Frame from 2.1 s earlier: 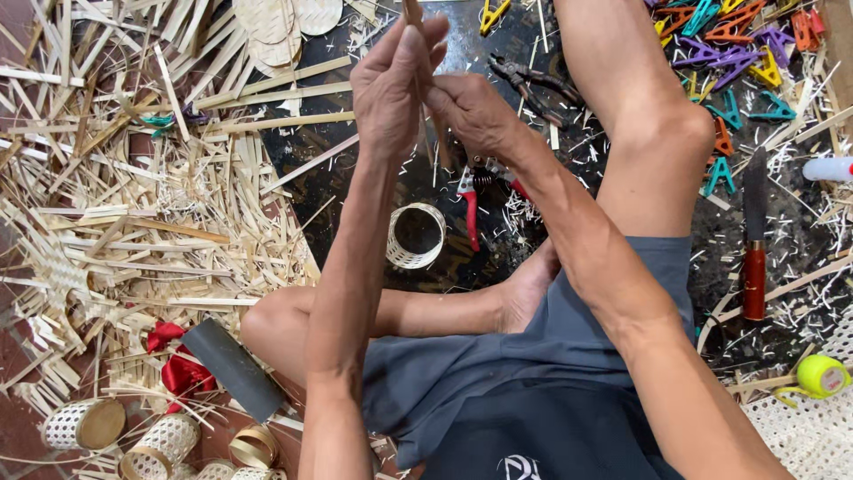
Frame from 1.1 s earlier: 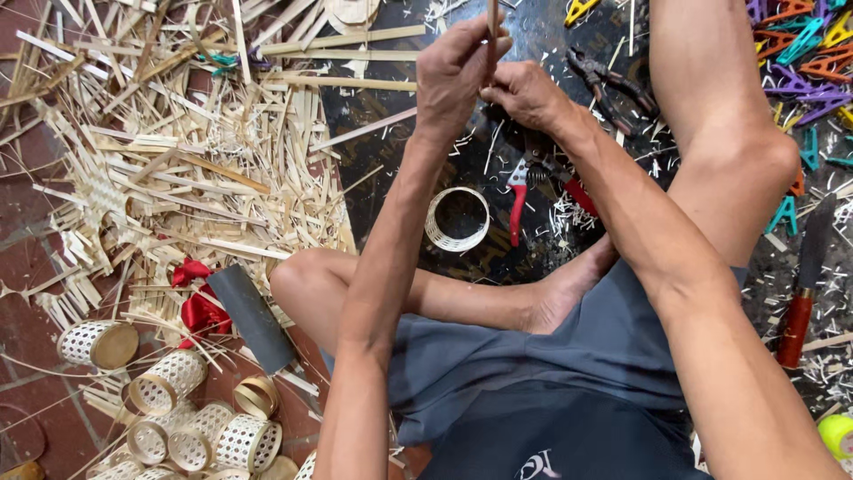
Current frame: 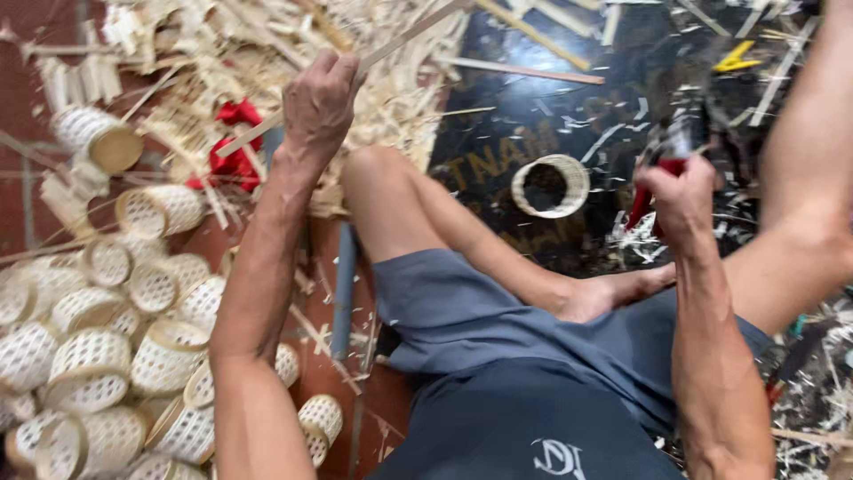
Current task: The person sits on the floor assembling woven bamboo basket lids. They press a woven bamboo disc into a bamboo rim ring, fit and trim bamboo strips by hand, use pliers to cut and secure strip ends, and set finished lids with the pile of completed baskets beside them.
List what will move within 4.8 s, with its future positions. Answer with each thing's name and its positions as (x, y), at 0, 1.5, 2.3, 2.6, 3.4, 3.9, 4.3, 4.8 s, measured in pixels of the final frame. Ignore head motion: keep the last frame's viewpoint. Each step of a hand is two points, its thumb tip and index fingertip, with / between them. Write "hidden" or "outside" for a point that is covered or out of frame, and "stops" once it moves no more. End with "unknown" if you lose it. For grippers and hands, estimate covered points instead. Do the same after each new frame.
long thin bamboo strip: (360, 64) (458, 90) (689, 283) outside (540, 76) (572, 35) (679, 204) (681, 305)
red-handled pruning shears: (666, 163) (643, 197) (642, 238) stops
narrow gray plastic pipe: (344, 291) (344, 291) (344, 291) (344, 291) (344, 291) (334, 300) (508, 258) (549, 275)
left hand: (363, 73)/(355, 69) (479, 85)/(482, 76) (684, 268)/(732, 272) (658, 238)/(709, 225) (326, 234)/(300, 222) (306, 244)/(304, 251) (494, 237)/(499, 222) (518, 253)/(544, 266)
right hand: (643, 174)/(648, 157) (623, 205)/(659, 172) (694, 298)/(705, 285) outside (576, 93)/(576, 88) (564, 55)/(567, 54) (646, 207)/(640, 221) (640, 284)/(621, 276)

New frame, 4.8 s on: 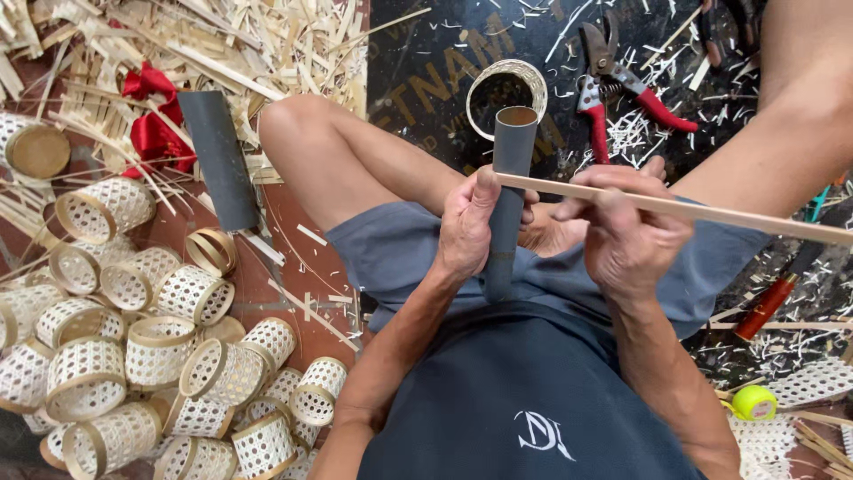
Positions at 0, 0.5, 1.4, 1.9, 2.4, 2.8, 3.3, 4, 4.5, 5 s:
long thin bamboo strip: (673, 207) (608, 323) (596, 300) (589, 247) (568, 260) (551, 270) (544, 333) (439, 182) (413, 137) (358, 91)
narrow gray plastic pipe: (508, 200) (486, 216) (492, 257) (509, 293) (518, 254) (525, 227) (535, 299) (533, 206) (445, 168) (243, 213)
left hand: (482, 178)/(518, 186) (448, 193)/(515, 195) (451, 248)/(518, 254) (468, 280)/(518, 292) (534, 274)/(556, 271) (492, 212)/(523, 222) (501, 293)/(523, 274) (497, 241)/(501, 193) (412, 191)/(442, 178) (274, 219)/(253, 207)
right hand: (620, 191)/(599, 185) (678, 389)/(672, 342) (752, 288)/(720, 290) (636, 169)/(622, 183) (400, 280)/(452, 242) (609, 332)/(627, 301) (555, 198)/(549, 200) (562, 244)/(599, 147) (413, 182)/(421, 113) (284, 190)/(254, 184)

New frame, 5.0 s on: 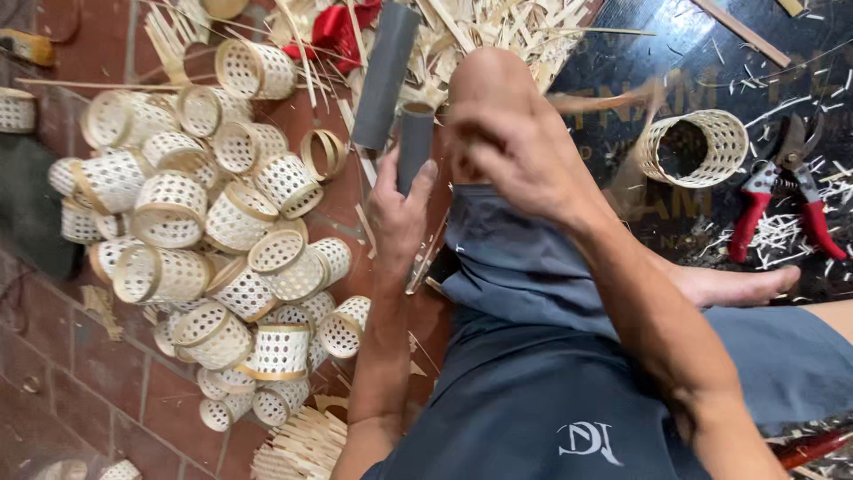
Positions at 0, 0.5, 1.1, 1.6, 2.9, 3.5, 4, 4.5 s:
long thin bamboo strip: (600, 101) (605, 120) (549, 153) (533, 202) (698, 179) (731, 197) (715, 229) (679, 209)
narrow gray plastic pipe: (413, 153) (422, 175) (433, 202) stops
dark metal pliers: outside outside hidden hidden outside (795, 289) (760, 313) (729, 288)
left hand: (427, 171)/(409, 150) (491, 148)/(483, 133) (544, 159)/(544, 134) (506, 227)/(523, 206) (748, 207)/(763, 195) (793, 249)/(800, 237) (746, 285)/(739, 271) (686, 250)/(685, 241)
right hand: (469, 152)/(448, 135) (623, 236)/(634, 218) (611, 255)/(606, 247) unknown

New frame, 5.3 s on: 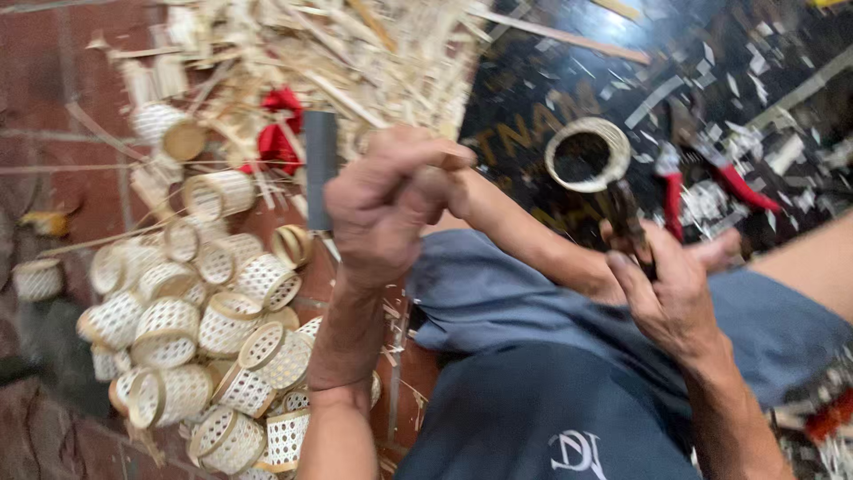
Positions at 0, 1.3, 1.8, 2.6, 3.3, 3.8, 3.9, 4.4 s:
long thin bamboo strip: (433, 160) (523, 209) (516, 219) (531, 236) (546, 241) (519, 261) (524, 267) (636, 294)
dark metal pliers: (629, 229) (606, 256) (609, 268) (615, 280) (599, 265) (813, 139) (822, 135) (822, 135)
knife with red wooden handle: (829, 416) (829, 416) (829, 416) (829, 416) (829, 416) (829, 416) (829, 416) outside
left hand: (428, 172)/(444, 151) (567, 237)/(567, 229) (574, 258)/(570, 244) (566, 279)/(566, 264) (543, 258)/(544, 246) (514, 276)/(532, 255) (518, 280)/(537, 253) (635, 296)/(672, 273)
right hand: (610, 256)/(617, 229) (590, 291)/(596, 278) (589, 293)/(601, 279) (591, 304)/(610, 298) (602, 288)/(610, 280) (754, 133)/(791, 119) (799, 179)/(840, 168) outside

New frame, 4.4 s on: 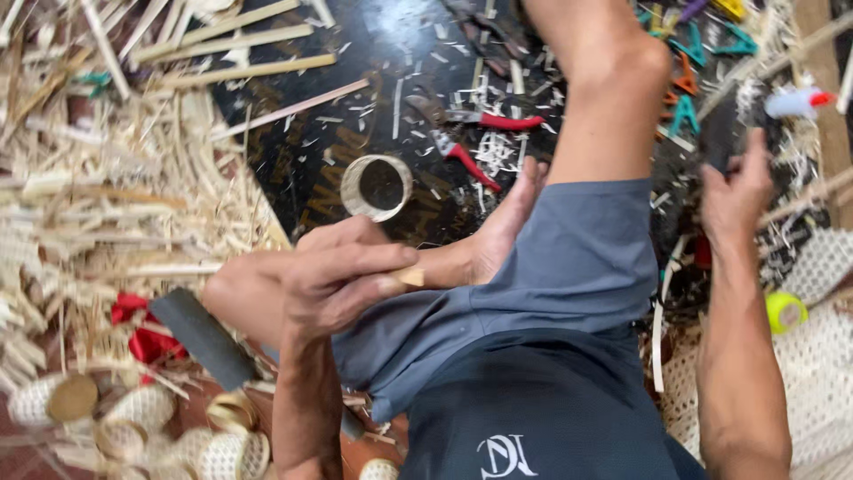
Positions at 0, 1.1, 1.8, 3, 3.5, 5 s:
long thin bamboo strip: (400, 276) (393, 299) (426, 324) (523, 330) (543, 332) hidden
knife with red wooden handle: (717, 167) (451, 302) (489, 327) (502, 302) (531, 300) (685, 260)
left hand: (405, 276)/(408, 244) (393, 313)/(401, 284) (418, 337)/(429, 317) (439, 286)/(432, 260) (417, 254)/(416, 260) unknown
right hand: (706, 167)/(749, 131) (486, 330)/(437, 290) (510, 350)/(455, 308) (526, 336)/(464, 289) (547, 332)/(492, 302) (696, 155)/(697, 156)

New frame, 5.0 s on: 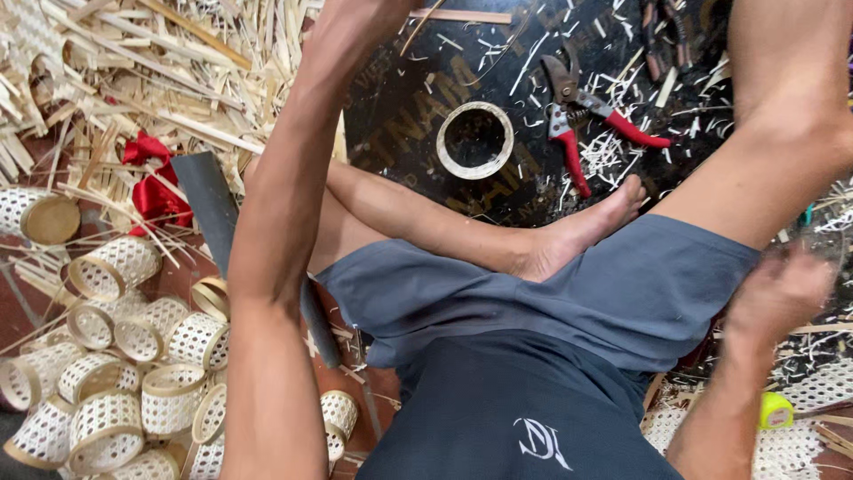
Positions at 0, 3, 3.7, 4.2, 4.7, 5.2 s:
long thin bamboo strip: hidden (675, 213) (527, 229) (497, 187) (477, 149) (484, 145)
small woven bamboo cylinder: (475, 140) (482, 170) (471, 172) (471, 172) (479, 172) (482, 168)
right hand: (781, 255)/(777, 255) (785, 216)/(777, 241) (708, 181)/(669, 167) (558, 262)/(548, 241) (528, 226)/(518, 209) (540, 230)/(526, 209)

